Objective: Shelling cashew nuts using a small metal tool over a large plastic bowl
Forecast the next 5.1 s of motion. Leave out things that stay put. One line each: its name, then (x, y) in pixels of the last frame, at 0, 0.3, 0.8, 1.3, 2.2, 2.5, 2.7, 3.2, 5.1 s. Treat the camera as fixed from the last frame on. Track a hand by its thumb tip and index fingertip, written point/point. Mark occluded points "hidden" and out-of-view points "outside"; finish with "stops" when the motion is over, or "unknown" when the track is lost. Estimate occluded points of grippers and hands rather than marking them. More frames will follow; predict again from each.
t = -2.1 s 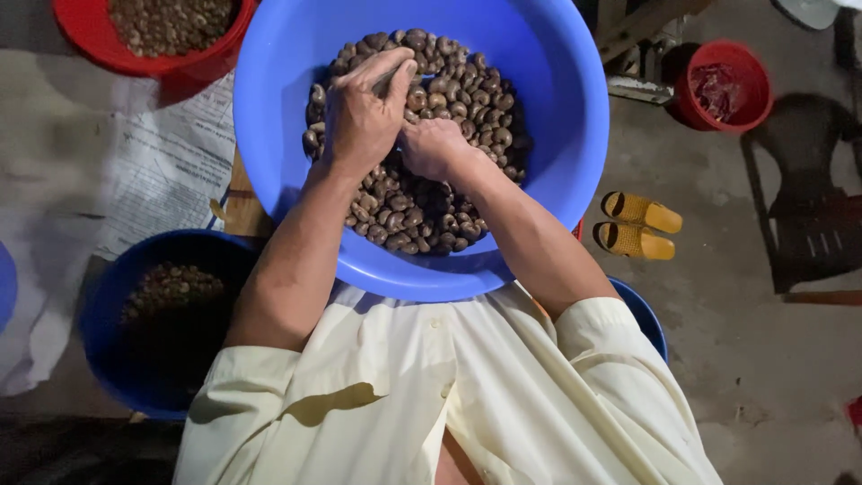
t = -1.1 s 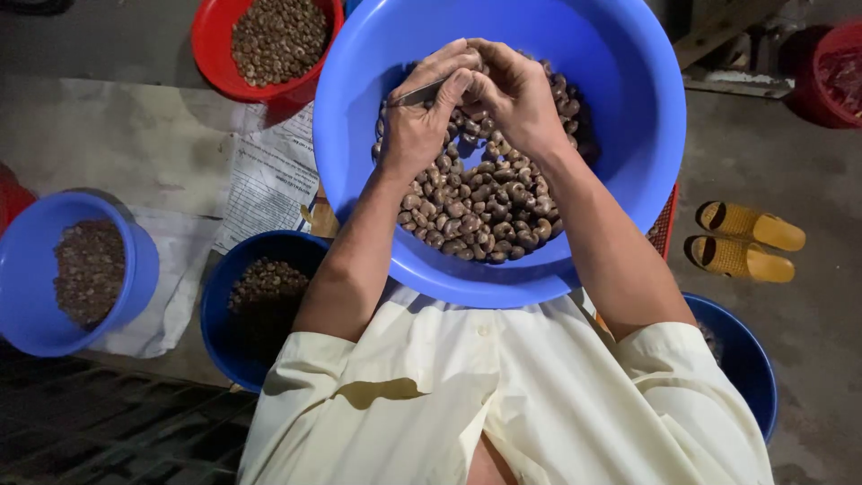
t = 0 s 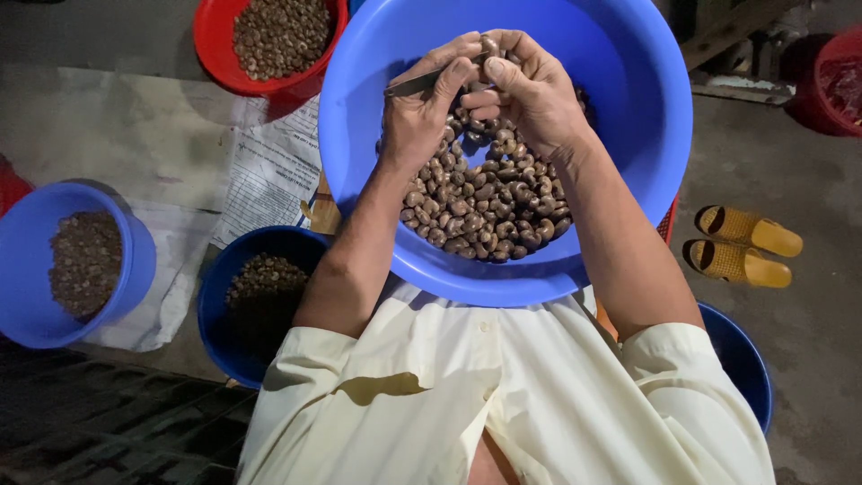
small metal shelling knife: (422, 84) (421, 78) (422, 83) (432, 88) (440, 93) (441, 92) (440, 93) (434, 90) (458, 93)
left hand: (463, 64)/(478, 47) (462, 62)/(474, 46) (462, 65)/(468, 47) (473, 73)/(483, 58) (481, 83)/(489, 69) (477, 78)/(486, 63) (482, 84)/(491, 69) (471, 77)/(479, 63) (475, 81)/(480, 72)
right hand: (489, 67)/(484, 48) (477, 71)/(482, 47) (478, 68)/(470, 43) (475, 74)/(477, 40) (469, 81)/(482, 64) (469, 82)/(483, 66) (478, 79)/(484, 70) (468, 85)/(491, 74) (535, 122)/(531, 105)

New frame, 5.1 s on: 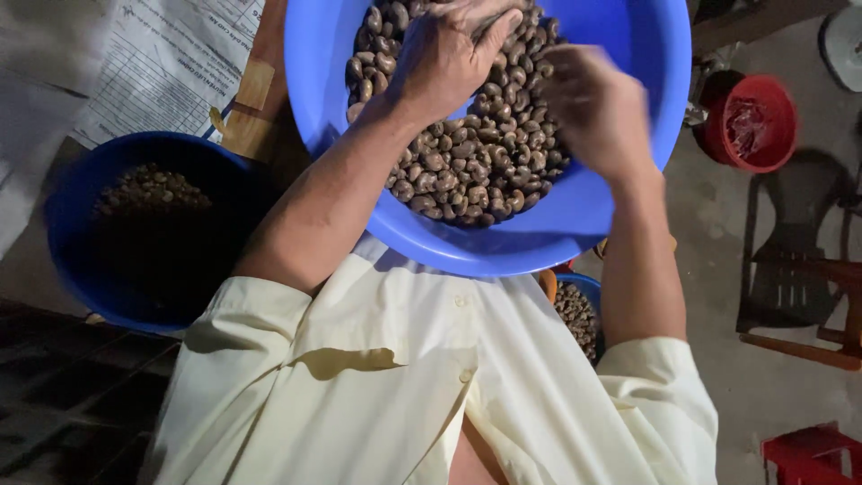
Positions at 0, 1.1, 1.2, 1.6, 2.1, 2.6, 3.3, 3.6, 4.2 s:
small metal shelling knife: (485, 24) (470, 22) (470, 17) (466, 7) (471, 9) outside stops
handful of cashew nuts: hidden hidden (521, 37) (530, 7) (531, 6) (531, 1) (527, 13) stops
left hand: (511, 15)/(516, 5) (513, 14)/outside (515, 10)/outside (519, 0)/outside (526, 4)/outside outside outside stops
right hand: (552, 85)/(552, 65) (495, 58)/(501, 55) (515, 25)/(519, 29) (538, 6)/outside (527, 8)/(536, 1) (525, 9)/(535, 6) (528, 4)/(542, 5) (528, 6)/(543, 15) (532, 7)/(533, 15)

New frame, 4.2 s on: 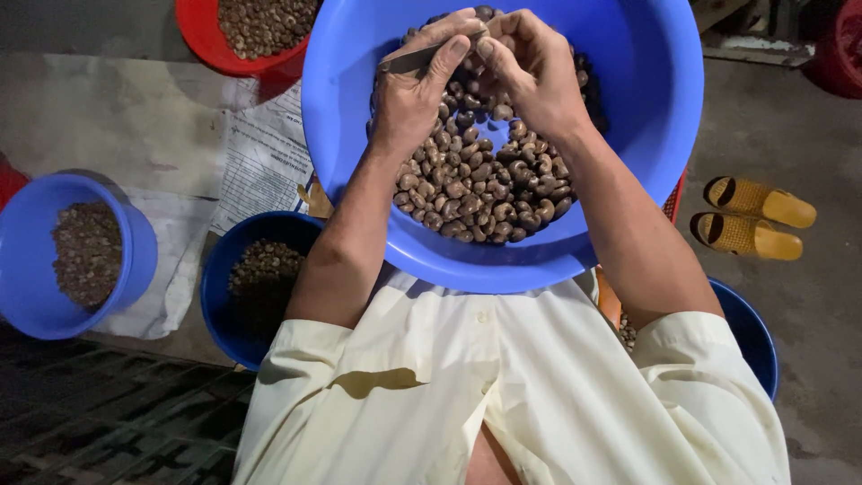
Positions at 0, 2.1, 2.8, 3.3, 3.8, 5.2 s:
small metal shelling knife: (420, 58) (446, 65) (444, 66) (416, 60) (414, 57) (408, 54)
left hand: (462, 42)/(477, 26) (474, 55)/(481, 41) (464, 52)/(468, 40) (457, 41)/(473, 26) (455, 36)/(472, 20) (449, 34)/(462, 17)
right hand: (482, 40)/(488, 45) (762, 158)/(767, 142) (487, 118)/(488, 100) (476, 49)/(473, 34) (482, 47)/(466, 25) (478, 39)/(467, 20)

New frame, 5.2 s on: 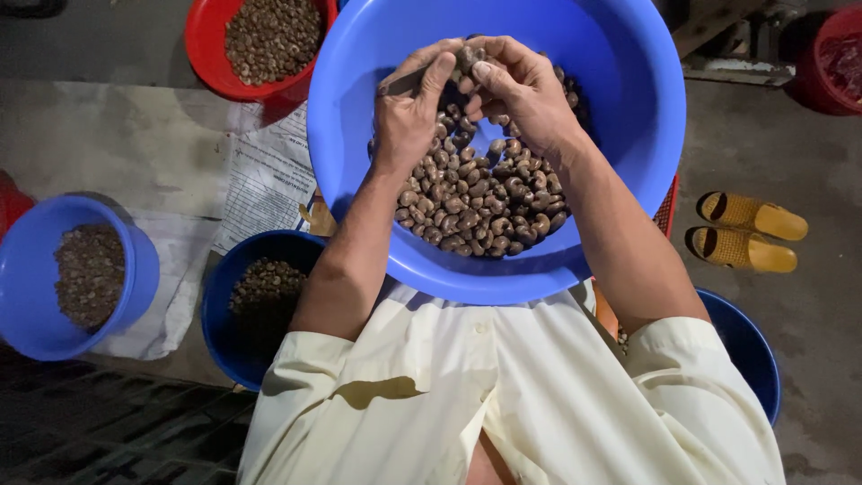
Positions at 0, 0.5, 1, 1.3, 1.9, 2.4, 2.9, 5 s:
small metal shelling knife: (411, 81) (417, 85) (423, 88) (418, 85) (411, 82) (411, 82) (414, 85) (445, 87)
left hand: (449, 62)/(461, 47) (458, 68)/(471, 52) (462, 73)/(475, 56) (457, 69)/(469, 54) (451, 65)/(465, 50) (452, 64)/(466, 49) (452, 67)/(463, 53) (474, 80)/(458, 43)
right hand: (475, 67)/(465, 50) (475, 67)/(464, 41) (466, 78)/(456, 56) (463, 80)/(457, 58) (473, 69)/(461, 49) (479, 65)/(468, 35) (474, 72)/(466, 41) (690, 306)/(695, 307)

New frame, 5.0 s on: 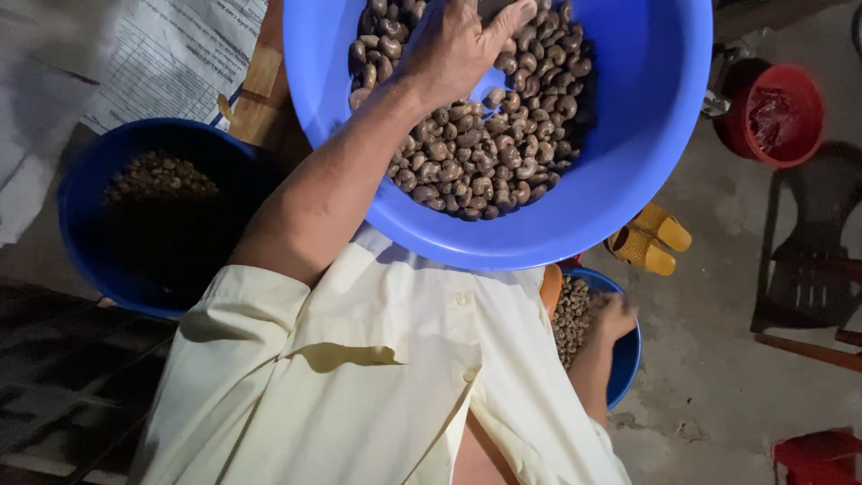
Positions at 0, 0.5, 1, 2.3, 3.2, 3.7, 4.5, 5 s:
small metal shelling knife: (493, 8) (494, 10) hidden outside outside outside outside outside
right hand: (609, 296)/(613, 298) (575, 67)/(560, 42) (470, 75)/(474, 61) outside outside outside outside (503, 3)/outside

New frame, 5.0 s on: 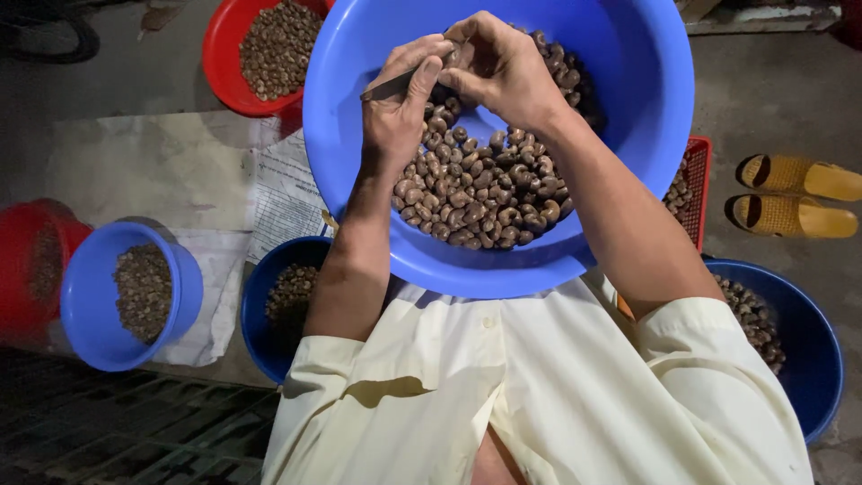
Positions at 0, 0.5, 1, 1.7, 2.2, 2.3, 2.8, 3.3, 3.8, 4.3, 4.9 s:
small metal shelling knife: (399, 84) (386, 80) (388, 80) (392, 83) (388, 82) (390, 82) (411, 84) (431, 80) (433, 87) (437, 90) (418, 92)
handful of cashew nuts: (458, 57) (449, 54) (450, 58) (450, 56) (457, 52) (468, 42) hidden hidden hidden hidden hidden
left hand: (435, 64)/(447, 47) (423, 58)/(436, 40) (426, 56)/(437, 39) (429, 60)/(443, 42) (423, 56)/(433, 39) (421, 57)/(430, 42) (425, 66)/(422, 41) (449, 71)/(444, 48) (446, 73)/(449, 57) (449, 79)/(451, 60) (445, 72)/(450, 55)
right hand: (439, 75)/(452, 48) (438, 73)/(449, 44) (443, 58)/(447, 44) (446, 57)/(441, 39) (447, 57)/(447, 42) (464, 45)/(470, 32) (733, 180)/(732, 200) (739, 243)/(758, 247) (498, 84)/(491, 72) (497, 97)/(485, 70) (441, 70)/(445, 62)

